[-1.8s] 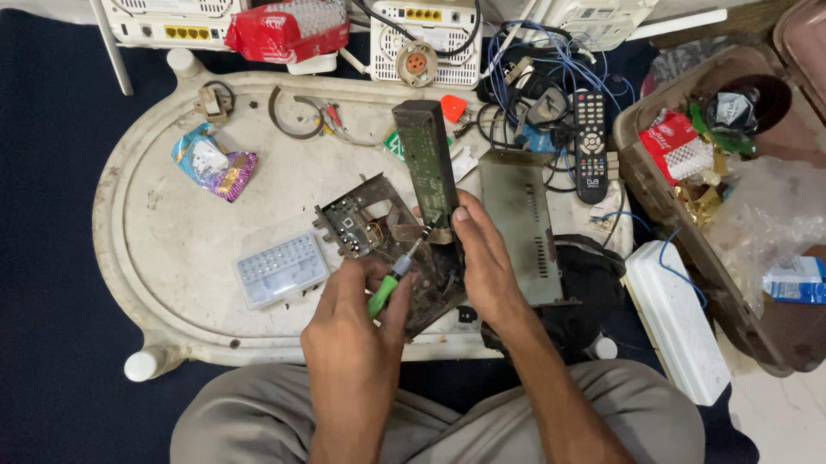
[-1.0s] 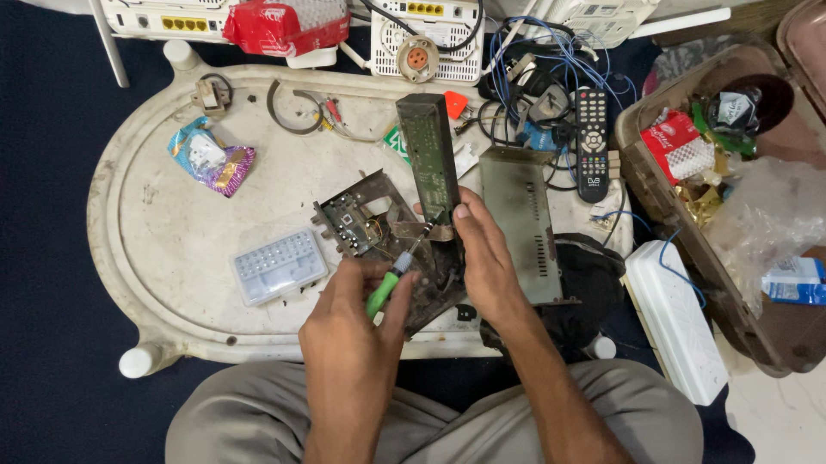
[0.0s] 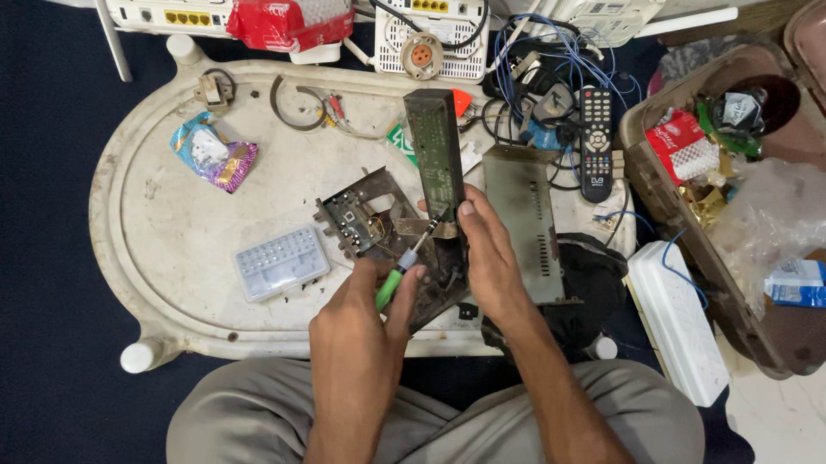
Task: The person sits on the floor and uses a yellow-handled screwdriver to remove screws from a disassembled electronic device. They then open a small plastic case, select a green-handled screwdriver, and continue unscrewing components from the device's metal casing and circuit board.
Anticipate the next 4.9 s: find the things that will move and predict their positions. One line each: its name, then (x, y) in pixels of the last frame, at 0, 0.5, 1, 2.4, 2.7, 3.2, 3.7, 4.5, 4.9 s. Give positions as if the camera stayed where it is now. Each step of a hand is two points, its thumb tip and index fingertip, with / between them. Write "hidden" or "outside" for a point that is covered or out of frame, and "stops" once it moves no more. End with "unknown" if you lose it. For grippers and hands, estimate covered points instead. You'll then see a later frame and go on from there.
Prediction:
green-handled screwdriver: (405, 263) (405, 264) (402, 242) (365, 230) (337, 274) (328, 263) (399, 243) (389, 236) (374, 233)
black front panel with green circuit board: (439, 180) (444, 182) (435, 181) (434, 185) (439, 193) (441, 199) (435, 195) (424, 188) (432, 189)
left hand: (416, 274)/(389, 280) (415, 271)/(388, 275) (420, 249)/(401, 244) (388, 235)/(370, 231) (345, 282)/(327, 279) (343, 266)/(326, 261) (416, 251)/(406, 220) (406, 243)/(401, 224) (391, 237)/(384, 218)

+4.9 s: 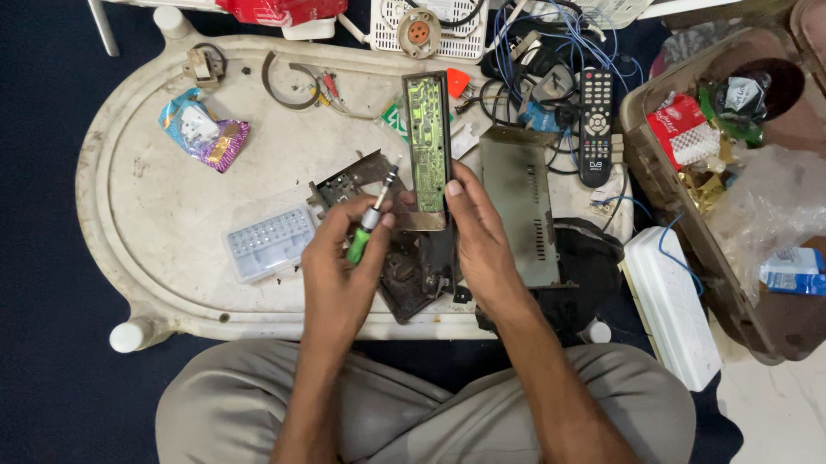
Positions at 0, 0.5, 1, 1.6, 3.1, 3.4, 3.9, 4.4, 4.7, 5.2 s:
green-handled screwdriver: (370, 218) (378, 217) (404, 224) (417, 218) (415, 209) (416, 208) (384, 215) (390, 213) (383, 212) (382, 213)
black front panel with green circuit board: (430, 174) (429, 191) (434, 202) (442, 214) (436, 228) (436, 228) (432, 224) (425, 229) (417, 234) (416, 244)
left hand: (387, 222)/(380, 202) (393, 221)/(382, 191) (409, 235)/(407, 193) (416, 237)/(412, 199) (411, 233)/(405, 201) (408, 233)/(404, 199) (384, 249)/(389, 203) (386, 246)/(368, 218) (375, 252)/(369, 221) (385, 251)/(378, 213)
right hand: (454, 185)/(428, 163) (449, 198)/(423, 176) (442, 191)/(429, 172) (451, 183)/(438, 156) (437, 192)/(451, 144) (437, 191)/(454, 143) (427, 194)/(440, 140) (420, 202)/(431, 148) (410, 208)/(410, 157) (402, 209)/(404, 161)

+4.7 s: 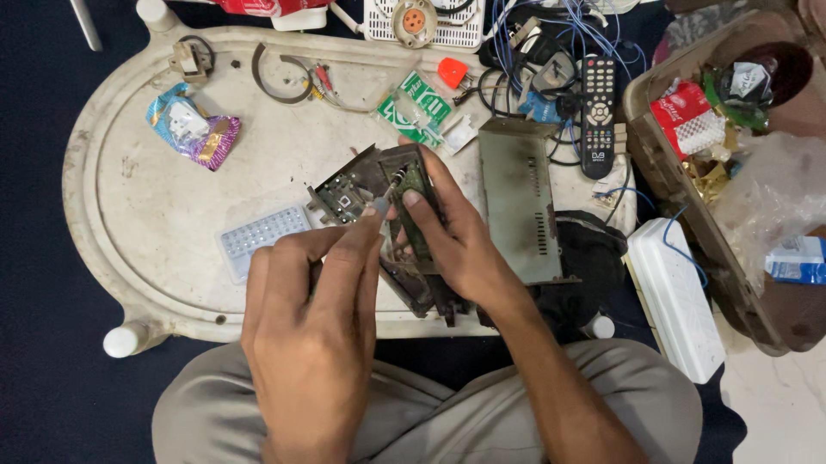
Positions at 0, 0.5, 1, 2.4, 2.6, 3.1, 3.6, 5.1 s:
green-handled screwdriver: (381, 206) (379, 207) (370, 225) (400, 184) (402, 188) (382, 191) (387, 168) (384, 164)
black front panel with green circuit board: (416, 227) (415, 237) (416, 258) (409, 288) (412, 286) stops
left hand: (373, 248)/(366, 216) (383, 247)/(375, 207) (383, 230)/(368, 193) (402, 193)/(404, 154) (403, 194)/(402, 160) (406, 183)/(375, 155) (389, 178)/(385, 121) (396, 173)/(372, 135)
right hand: (408, 200)/(407, 146) (399, 201)/(401, 150) (390, 208)/(387, 175) (383, 217)/(375, 201) (383, 220)/(373, 205) (380, 223)/(381, 190) (388, 221)/(386, 197) (387, 213)/(401, 182)

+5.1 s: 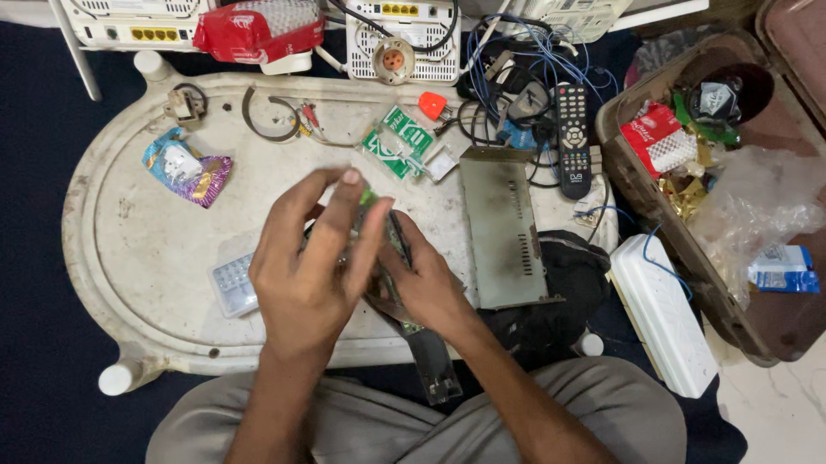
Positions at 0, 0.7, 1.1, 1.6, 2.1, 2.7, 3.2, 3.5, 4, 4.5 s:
green-handled screwdriver: (366, 198) (380, 201) (389, 202) (390, 206) (376, 200) (372, 199) (369, 198) (368, 198) (364, 197) hidden
left hand: (378, 206)/(353, 174) (394, 207)/(374, 183) (400, 209)/(381, 177) (403, 211)/(385, 180) (404, 212)/(391, 186) (405, 219)/(391, 176) (382, 217)/(381, 178) (399, 214)/(385, 185) (399, 216)/(381, 185) (383, 211)/(367, 183)
right hand: (376, 241)/(389, 210) (385, 253)/(391, 214) (387, 251)/(392, 213) (385, 249)/(381, 216) (385, 251)/(390, 220) (387, 247)/(395, 201) (386, 232)/(388, 191) (392, 250)/(392, 206) (388, 239)/(396, 203) (386, 239)/(391, 203)

